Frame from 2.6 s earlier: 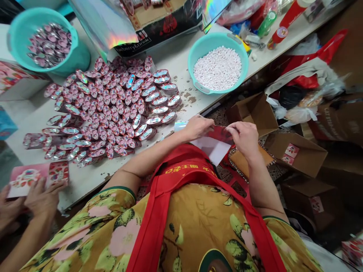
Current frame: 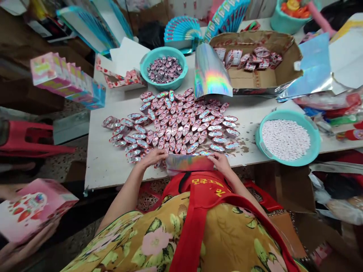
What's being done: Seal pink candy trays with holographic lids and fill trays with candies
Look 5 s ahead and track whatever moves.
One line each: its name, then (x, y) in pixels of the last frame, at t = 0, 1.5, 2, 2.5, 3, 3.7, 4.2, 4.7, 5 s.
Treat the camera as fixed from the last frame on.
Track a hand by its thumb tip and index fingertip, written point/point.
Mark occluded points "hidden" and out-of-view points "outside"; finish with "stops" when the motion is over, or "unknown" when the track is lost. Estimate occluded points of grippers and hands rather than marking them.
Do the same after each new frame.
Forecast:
holographic sticker sheet with white backing: (189, 162) (190, 155) (192, 158) (188, 148) (185, 145) stops
holographic lid strip: hidden hidden hidden hidden hidden (209, 120) (215, 116) stops
left hand: (169, 156)/(165, 159) (220, 113)/(218, 113) (194, 154)/(193, 154) (191, 130)/(193, 127) (206, 139)/(207, 139) (207, 116)/(202, 118) (208, 114)/(209, 116) (208, 113)/(208, 113) (203, 133)/(204, 130)
right hand: (207, 157)/(207, 158) (231, 122)/(231, 119) (206, 153)/(206, 154) (207, 133)/(207, 135) (208, 133)/(209, 135) (221, 117)/(212, 125) (220, 117)/(220, 120) (221, 118)/(224, 117) (208, 132)/(211, 131)

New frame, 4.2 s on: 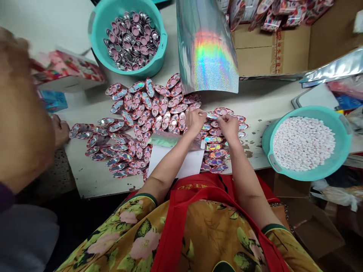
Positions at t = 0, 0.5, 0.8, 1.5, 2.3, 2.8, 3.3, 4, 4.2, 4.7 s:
holographic lid strip: hidden hidden hidden hidden (222, 122) (225, 111) stops
holographic lid strip: hidden hidden hidden hidden hidden hidden hidden hidden (192, 142) (214, 128)
left hand: (203, 113)/(204, 115) (203, 112)/(202, 110) (197, 140)/(197, 135) (195, 164)/(196, 165) (217, 118)/(214, 118) (216, 108)/(216, 106) (191, 143)/(194, 134) (192, 158)/(192, 160) (190, 144)/(185, 145) (209, 126)/(208, 127)
right hand: (218, 117)/(219, 121) (220, 115)/(225, 113) (203, 140)/(206, 136) (205, 141)/(205, 141) (227, 122)/(229, 126) (230, 113)/(232, 115) (198, 143)/(201, 140) (200, 141)/(201, 140) (201, 137)/(200, 138) (221, 129)/(222, 133)

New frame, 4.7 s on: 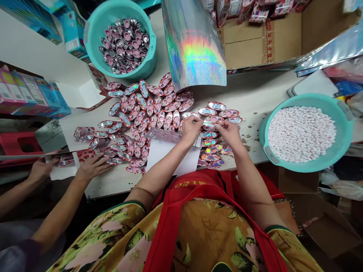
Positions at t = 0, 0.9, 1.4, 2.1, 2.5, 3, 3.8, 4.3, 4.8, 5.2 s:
holographic sticker sheet with white backing: (173, 153) (177, 153) (172, 152) (171, 153) (171, 154) (174, 155) (174, 155) (174, 155) (167, 157) (169, 155)
holographic lid strip: hidden hidden hidden hidden (182, 136) (205, 128) (230, 114) stops
left hand: (202, 121)/(201, 122) (192, 131)/(190, 129) (187, 140)/(190, 134) (182, 145)/(188, 142) (177, 139)/(175, 139) (200, 125)/(199, 126) (221, 113)/(222, 115) (194, 116)/(192, 117) (174, 140)/(176, 133) (175, 155)/(179, 153)
right hand: (214, 124)/(216, 128) (209, 122)/(210, 121) (190, 139)/(192, 136) (191, 139)/(191, 137) (190, 135)/(191, 137) (211, 129)/(213, 132) (236, 113)/(238, 114) (237, 111)/(240, 112) (179, 141)/(181, 139) (183, 137)/(185, 138)

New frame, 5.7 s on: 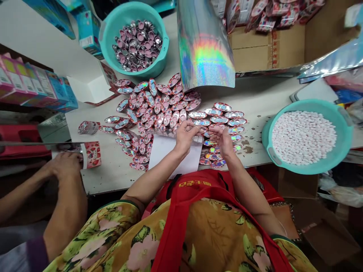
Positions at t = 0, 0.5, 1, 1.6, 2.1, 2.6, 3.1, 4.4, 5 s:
holographic sticker sheet with white backing: (175, 154) (175, 154) (175, 151) (177, 151) (177, 151) (177, 151) (177, 151) (178, 153) (197, 155)
holographic lid strip: hidden hidden hidden hidden hidden (191, 132) (218, 124) hidden hidden
left hand: (204, 123)/(194, 125) (199, 123)/(192, 124) (192, 146)/(190, 147) (182, 134)/(183, 135) (178, 146)/(182, 144) (185, 129)/(180, 131) (210, 122)/(211, 123) (175, 135)/(178, 127) (193, 129)/(195, 130)
right hand: (228, 126)/(209, 130) (213, 131)/(212, 133) (199, 143)/(199, 136) (195, 138)/(196, 134) (189, 134)/(189, 136) (204, 125)/(193, 131) (226, 125)/(228, 129) (200, 132)/(202, 130) (210, 132)/(212, 134)

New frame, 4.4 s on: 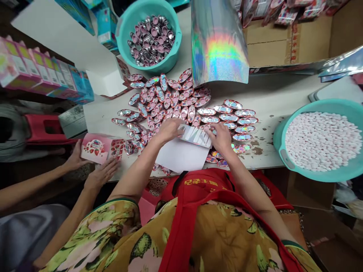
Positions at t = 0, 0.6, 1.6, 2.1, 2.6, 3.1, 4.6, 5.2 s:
holographic sticker sheet with white backing: (184, 148) (203, 151) (243, 135) (242, 132) (242, 132) (243, 131) (243, 130) (236, 132)
holographic lid strip: hidden hidden (233, 126) (204, 122) (204, 127) (206, 127) hidden hidden
holographic lid strip: hidden hidden hidden hidden hidden hidden (243, 118) (203, 108)
left hand: (182, 131)/(186, 123) (201, 125)/(203, 127) (229, 126)/(230, 127) (200, 122)/(196, 123) (198, 127)/(199, 127) (198, 129)/(198, 128) (237, 127)/(238, 129) (196, 106)/(193, 108)
right hand: (207, 129)/(209, 127) (218, 128)/(220, 131) (253, 108)/(251, 110) (207, 124)/(211, 121) (211, 127)/(213, 130) (215, 125)/(216, 123) (252, 105)/(250, 108) (207, 106)/(210, 109)

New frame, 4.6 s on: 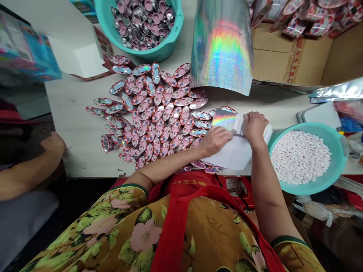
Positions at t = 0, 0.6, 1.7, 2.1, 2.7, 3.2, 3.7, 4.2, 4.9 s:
holographic sticker sheet with white backing: (234, 141) (228, 144) (230, 145) (228, 148) (226, 147) (229, 142) (230, 143) stops
holographic lid strip: (236, 130) (197, 113) hidden hidden hidden hidden hidden hidden hidden
holographic lid strip: hidden hidden hidden hidden hidden (208, 113) (199, 97) (198, 95) hidden
left hand: (229, 139)/(230, 141) (190, 109)/(187, 111) (206, 111)/(205, 111) (229, 122)/(228, 118) (230, 123)/(233, 123) (205, 109)/(200, 111) (191, 95)/(190, 97) (188, 91)/(185, 90) (233, 119)/(237, 119)
right hand: (246, 116)/(243, 118) (201, 111)/(205, 115) (235, 118)/(241, 120) (235, 120)/(241, 118) (237, 121)/(234, 120) (227, 107)/(223, 109) (206, 97)/(207, 99) (207, 89)/(208, 95) (242, 117)/(241, 121)

